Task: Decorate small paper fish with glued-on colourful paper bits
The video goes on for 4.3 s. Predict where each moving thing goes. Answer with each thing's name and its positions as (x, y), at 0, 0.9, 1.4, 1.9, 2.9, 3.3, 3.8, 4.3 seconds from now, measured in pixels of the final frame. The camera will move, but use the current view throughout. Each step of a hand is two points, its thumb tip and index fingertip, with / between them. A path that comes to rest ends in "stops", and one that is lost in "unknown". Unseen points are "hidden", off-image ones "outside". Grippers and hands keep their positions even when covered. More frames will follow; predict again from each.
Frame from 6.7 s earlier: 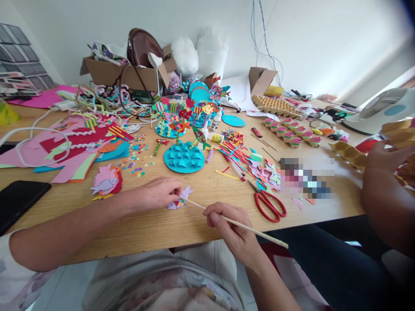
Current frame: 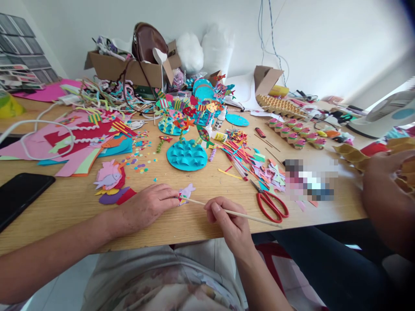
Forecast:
long wooden skewer: (231, 213) (232, 215) (231, 213) (232, 211) (247, 207) (242, 202) (243, 188) (239, 183)
left hand: (171, 204)/(182, 204) (170, 204)/(182, 204) (170, 204)/(183, 204) (170, 204)/(182, 204) (169, 203)/(182, 204) (164, 203)/(181, 204) (164, 203)/(177, 206) (151, 163)/(163, 161)
right hand: (213, 204)/(205, 214) (213, 206)/(206, 217) (213, 205)/(204, 213) (211, 202)/(203, 211) (226, 196)/(218, 194) (239, 194)/(228, 185) (240, 186)/(234, 176) (241, 184)/(234, 175)

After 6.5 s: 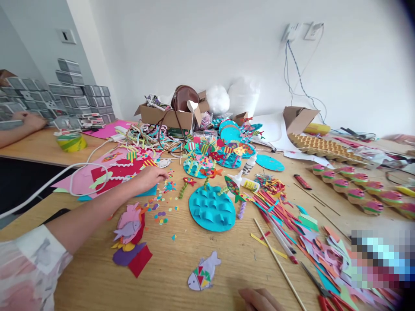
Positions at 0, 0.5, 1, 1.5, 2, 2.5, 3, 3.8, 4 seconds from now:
left hand: (164, 178)/(168, 179) (162, 180)/(169, 179) (163, 179)/(166, 180) (165, 177)/(167, 177) (179, 196)/(178, 195) (182, 209)/(184, 208) (184, 215)/(190, 212) (194, 220)/(194, 220) (195, 220)/(194, 223)

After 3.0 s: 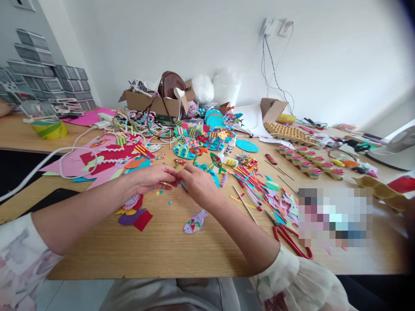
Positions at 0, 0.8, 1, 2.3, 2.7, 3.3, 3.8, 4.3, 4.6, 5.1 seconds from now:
tiny yellow paper bit: hidden hidden hidden (200, 203) (196, 216) hidden hidden hidden hidden hidden
left hand: (178, 182)/(183, 181) (187, 186)/(186, 188) (188, 186)/(186, 189) (181, 199)/(180, 204) (178, 218)/(183, 225) (183, 221)/(189, 223) (185, 224)/(188, 226) stops
right hand: (183, 179)/(179, 178) (186, 183)/(188, 185) (188, 183)/(190, 184) (205, 203)/(203, 207) (204, 216)/(200, 220) (201, 216)/(197, 218) stops

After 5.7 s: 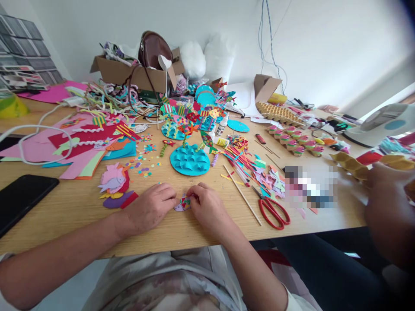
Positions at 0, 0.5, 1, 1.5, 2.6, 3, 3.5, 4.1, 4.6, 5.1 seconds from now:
tiny teal paper bit: hidden hidden hidden hidden (181, 184) (182, 184) (183, 184) (185, 184) (189, 186) (190, 191)
left hand: (175, 205)/(179, 205) (175, 205)/(178, 206) (171, 199)/(179, 203) (168, 197)/(178, 202) (172, 186)/(178, 172) (178, 189)/(183, 174) (180, 198)/(187, 176) (181, 185)/(183, 183) (188, 188)/(188, 191) (188, 193)/(188, 195)
right hand: (193, 197)/(185, 198) (193, 196)/(185, 199) (195, 195)/(187, 196) (192, 196)/(183, 197) (179, 187)/(180, 188) (186, 183)/(182, 187) (186, 182)/(184, 186) (189, 185)/(188, 189) (192, 189)/(192, 192) (195, 194)/(193, 198)

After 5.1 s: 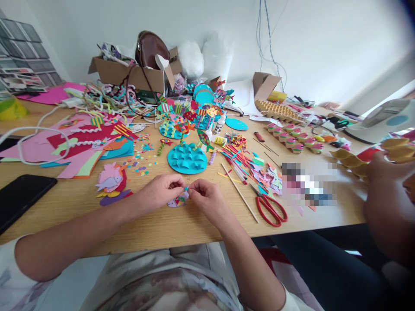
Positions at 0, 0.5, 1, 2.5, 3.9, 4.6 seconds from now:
left hand: (185, 191)/(184, 193) (185, 186)/(187, 191) (184, 192)/(190, 192) (172, 197)/(180, 198) stops

